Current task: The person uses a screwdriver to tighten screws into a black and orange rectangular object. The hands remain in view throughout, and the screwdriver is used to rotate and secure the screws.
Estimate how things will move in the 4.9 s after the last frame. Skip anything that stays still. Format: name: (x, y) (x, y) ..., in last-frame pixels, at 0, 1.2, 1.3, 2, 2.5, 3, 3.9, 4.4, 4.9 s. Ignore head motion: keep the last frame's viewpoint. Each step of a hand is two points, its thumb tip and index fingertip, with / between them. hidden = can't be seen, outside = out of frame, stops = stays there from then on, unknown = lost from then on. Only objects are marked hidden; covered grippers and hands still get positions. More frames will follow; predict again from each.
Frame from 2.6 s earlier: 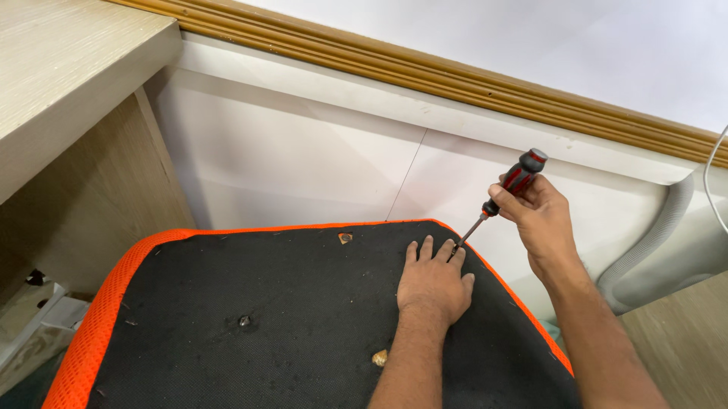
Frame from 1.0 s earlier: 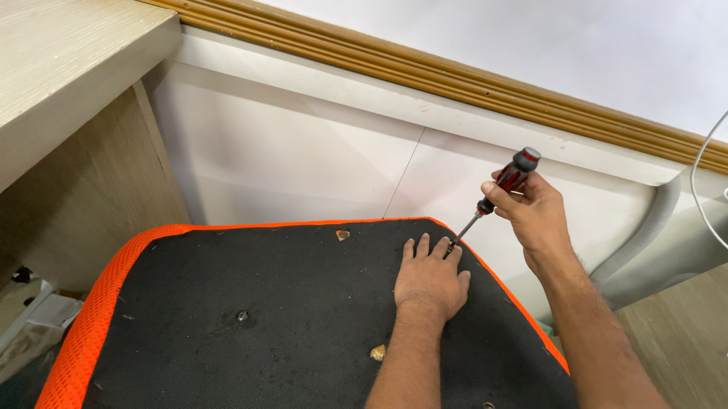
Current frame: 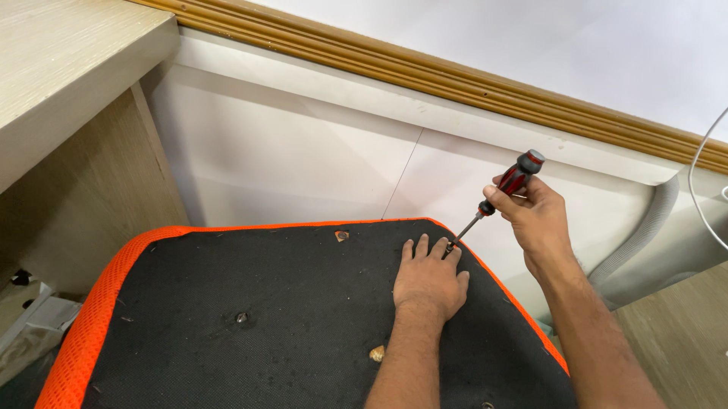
right hand: (490, 192)/(497, 184) (500, 191)/(511, 165) (499, 188)/(506, 172) (495, 188)/(506, 175) (495, 189)/(501, 179) (496, 192)/(503, 175) (493, 189)/(501, 178) (500, 191)/(506, 174) (495, 187)/(503, 179)

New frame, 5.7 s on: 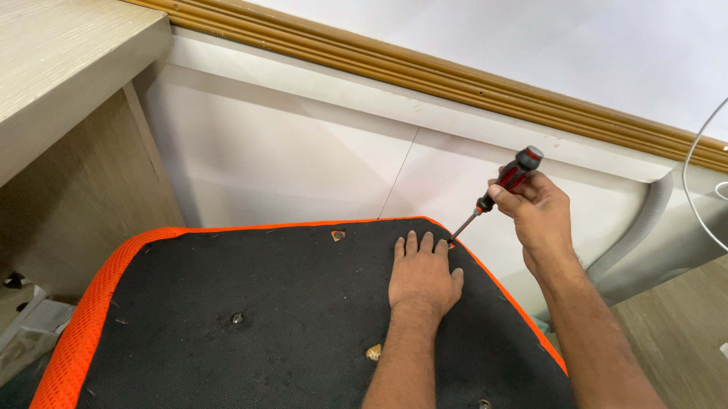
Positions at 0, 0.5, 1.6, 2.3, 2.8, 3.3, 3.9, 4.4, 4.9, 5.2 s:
right hand: (493, 188)/(501, 172) (501, 186)/(516, 169) (495, 189)/(508, 180) (498, 185)/(509, 172) (492, 188)/(503, 178) (499, 185)/(505, 173) (497, 187)/(507, 172) (494, 188)/(506, 178) (500, 189)/(509, 170) (499, 195)/(509, 167)

